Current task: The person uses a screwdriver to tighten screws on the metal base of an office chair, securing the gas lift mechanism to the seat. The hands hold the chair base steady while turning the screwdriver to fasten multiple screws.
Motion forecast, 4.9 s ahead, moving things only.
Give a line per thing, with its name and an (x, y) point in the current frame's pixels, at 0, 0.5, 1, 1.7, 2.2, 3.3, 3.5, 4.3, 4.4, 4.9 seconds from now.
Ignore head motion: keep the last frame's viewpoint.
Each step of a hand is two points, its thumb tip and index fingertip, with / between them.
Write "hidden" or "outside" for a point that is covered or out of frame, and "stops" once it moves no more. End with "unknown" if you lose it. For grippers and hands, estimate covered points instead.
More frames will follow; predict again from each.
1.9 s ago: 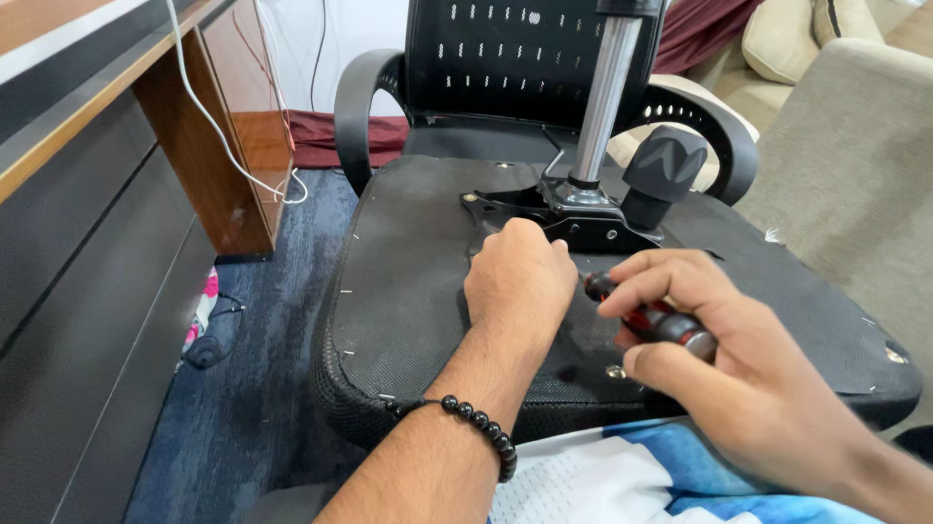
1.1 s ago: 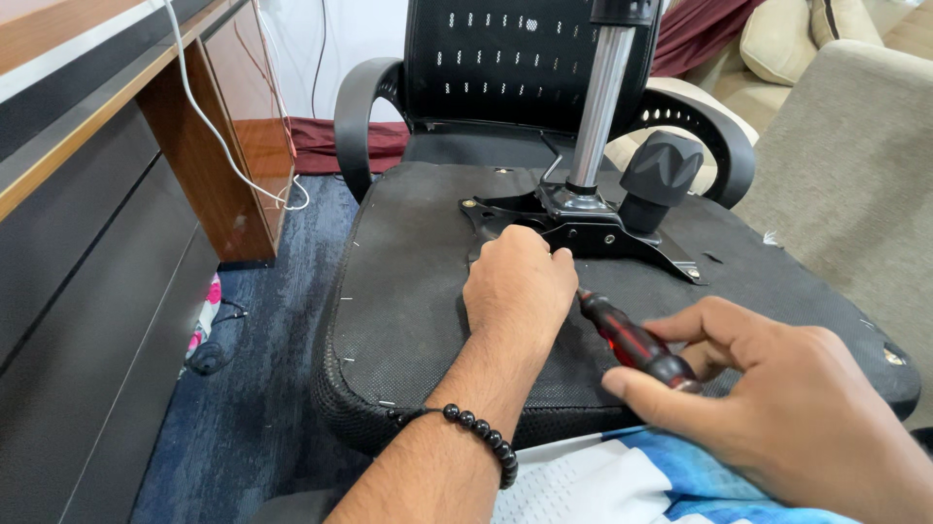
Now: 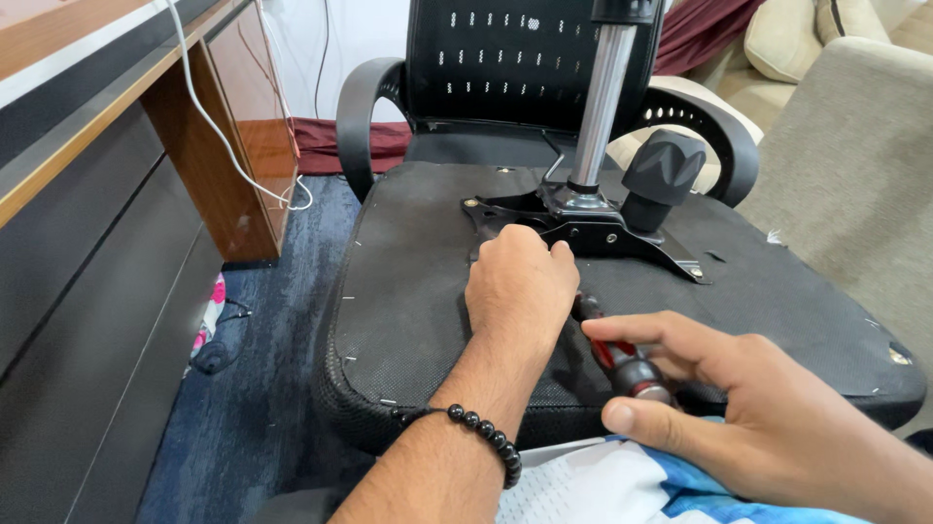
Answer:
red and black screwdriver: (614, 352) (608, 341) (597, 346) (602, 336) (609, 333) (632, 328) (625, 337) (619, 324) (616, 320) (623, 313)
left hand: (564, 246)/(544, 270) (561, 258)/(543, 271) (560, 255)/(547, 269) (562, 251)/(541, 268) (567, 251)/(547, 273) (568, 251)/(547, 276) (557, 255)/(544, 274) (551, 262)/(537, 269) (553, 262)/(537, 269) (558, 259)/(542, 270)
right hand: (605, 413)/(599, 338) (628, 385)/(625, 333) (620, 424)/(614, 371) (632, 416)/(601, 363) (634, 406)/(647, 343) (643, 375)/(647, 334) (638, 386)/(620, 345) (630, 348)/(631, 327) (606, 349)/(612, 320) (627, 331)/(633, 311)

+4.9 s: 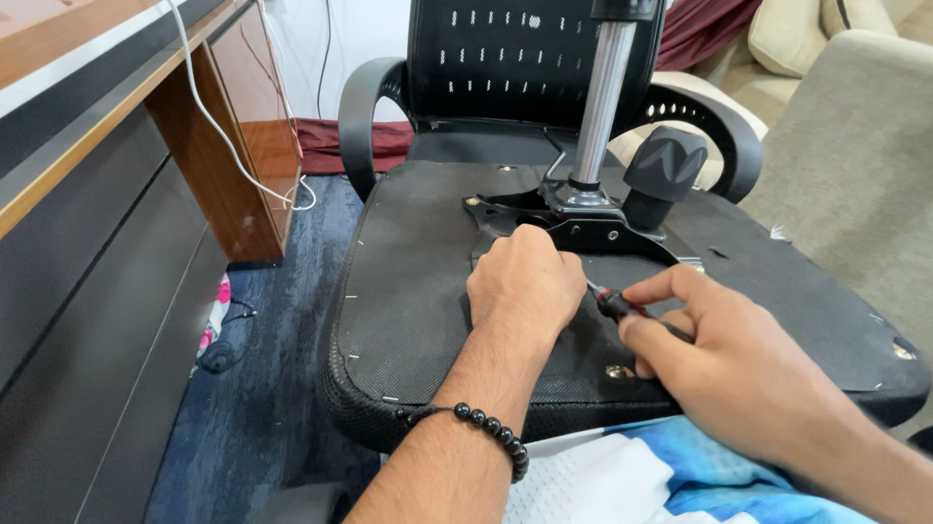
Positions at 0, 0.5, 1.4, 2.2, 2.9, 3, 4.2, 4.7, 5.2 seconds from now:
red and black screwdriver: (624, 310) (665, 311) (612, 350) (612, 353) (617, 348) (619, 349) (636, 334) (621, 341) (586, 325)
left hand: (559, 258)/(543, 268) (565, 239)/(541, 265) (556, 252)/(539, 267) (562, 258)/(543, 269) (565, 255)/(540, 267) (566, 255)/(540, 267) (574, 254)/(550, 259) (564, 250)/(542, 247) (561, 251)/(543, 246)
right hand: (627, 329)/(634, 309) (672, 279)/(658, 301) (575, 320)/(595, 367) (572, 320)/(583, 358) (577, 310)/(587, 351) (581, 313)/(598, 354) (623, 284)/(613, 312) (637, 398)/(588, 332) (597, 388)/(582, 304)

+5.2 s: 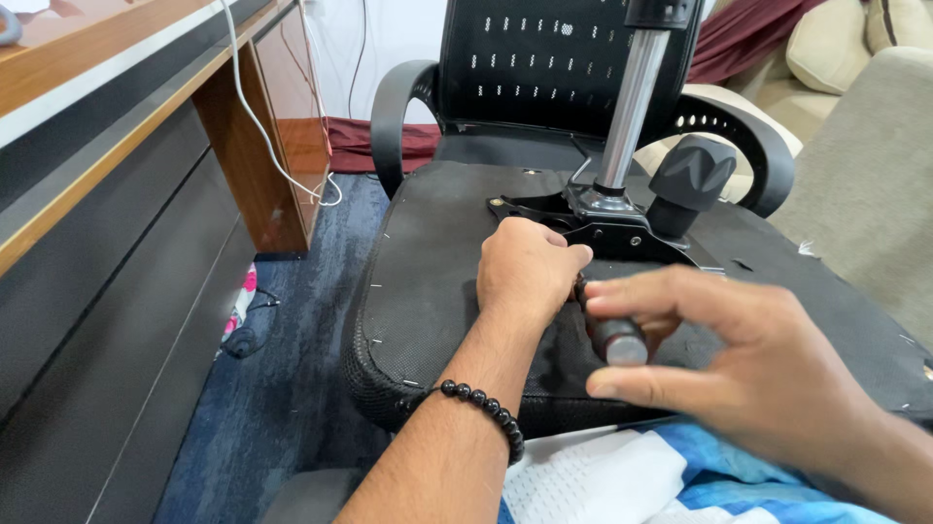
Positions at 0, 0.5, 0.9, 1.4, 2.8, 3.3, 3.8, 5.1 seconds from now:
red and black screwdriver: (605, 325) (595, 330) (601, 338) (593, 365) (607, 350) (590, 361) (606, 348) (600, 356)
left hand: (583, 253)/(565, 248) (574, 262)/(552, 266) (586, 260)/(569, 257) (582, 261)/(572, 254) (592, 262)/(568, 256) (583, 264)/(572, 255) stops
right hand: (613, 386)/(603, 304) (593, 369)/(566, 308) (612, 374)/(615, 335) (612, 392)/(561, 353) (594, 388)/(607, 337) (614, 389)/(567, 346) (595, 381)/(602, 331) (622, 384)/(594, 340)

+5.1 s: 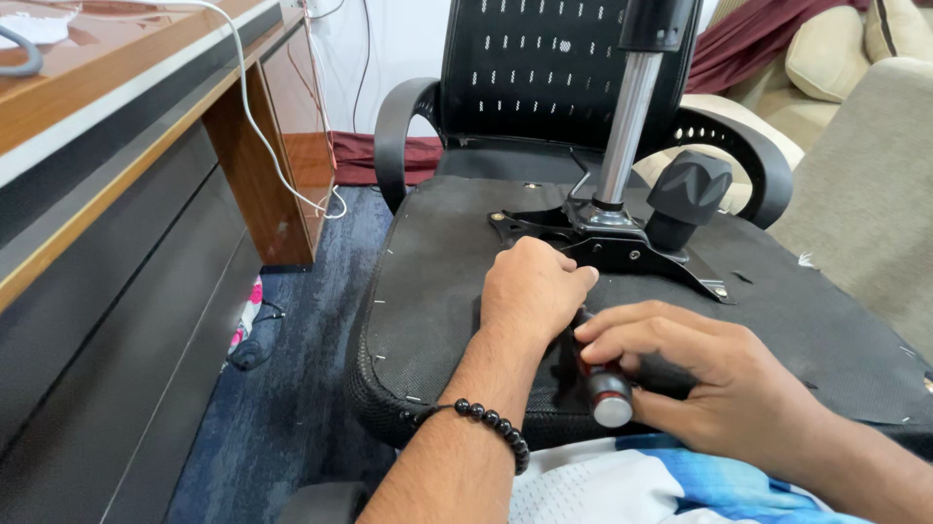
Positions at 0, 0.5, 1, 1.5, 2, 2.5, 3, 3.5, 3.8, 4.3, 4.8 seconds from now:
red and black screwdriver: (599, 371) (607, 365) (607, 360) (595, 372) (619, 342) (618, 380) (662, 344) (688, 341) (689, 334) (694, 284) (623, 209)
left hand: (586, 276)/(576, 274) (584, 273)/(571, 268) (582, 267)/(578, 279) (576, 272)/(569, 279) (579, 273)/(578, 289) (569, 264)/(558, 281) (566, 265)/(557, 279) (565, 262)/(559, 274) (527, 217)/(534, 228) (535, 259)/(526, 266) (548, 250)/(531, 256)
right hand: (621, 399)/(592, 356) (596, 401)/(582, 335) (609, 403)/(604, 352) (632, 405)/(574, 363) (603, 385)/(646, 334) (612, 408)/(595, 372) (650, 385)/(651, 378) (690, 366)/(689, 334) (695, 351)/(711, 320) (712, 302)/(749, 262) (620, 216)/(671, 160)

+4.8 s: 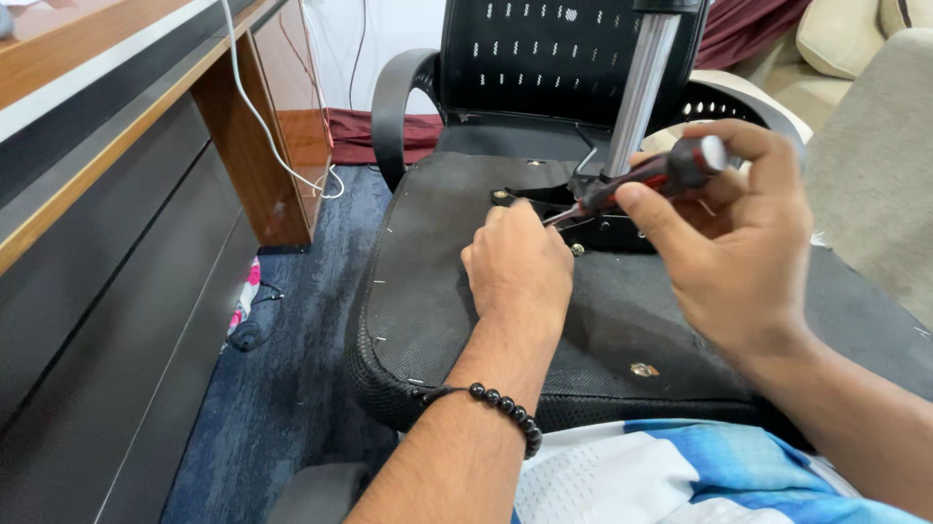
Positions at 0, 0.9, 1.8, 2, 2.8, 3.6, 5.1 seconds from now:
red and black screwdriver: (634, 182) (638, 198) (636, 201) (639, 201) (639, 201) (613, 229) (639, 209)
left hand: (551, 228)/(533, 235) (559, 235)/(553, 231) (561, 235)/(549, 228) (560, 234)/(550, 228) (562, 234)/(548, 230) (551, 236)/(527, 230) (567, 235)/(549, 243)
right hand: (631, 190)/(689, 128) (664, 174)/(653, 193) (664, 181)/(652, 196) (665, 178)/(652, 194) (662, 181)/(650, 197) (585, 237)/(610, 210) (666, 186)/(685, 170)

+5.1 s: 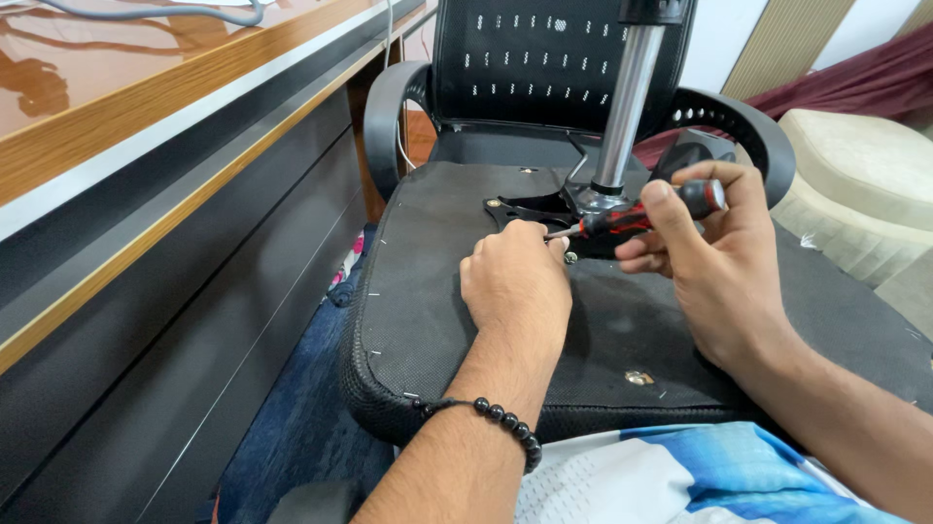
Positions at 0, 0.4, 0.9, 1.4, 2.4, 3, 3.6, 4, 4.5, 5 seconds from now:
red and black screwdriver: (633, 218) (625, 218) (623, 206) (621, 207) (631, 219) (621, 216) (603, 229) (609, 230) (603, 225) (608, 220)
right hand: (659, 195)/(677, 179) (658, 212)/(671, 154) (665, 212)/(680, 144) (651, 213)/(670, 162) (652, 191)/(666, 224) (634, 218)/(634, 199) (624, 239)/(616, 196) (613, 233)/(639, 238) (625, 233)/(627, 207) (625, 239)/(623, 206)

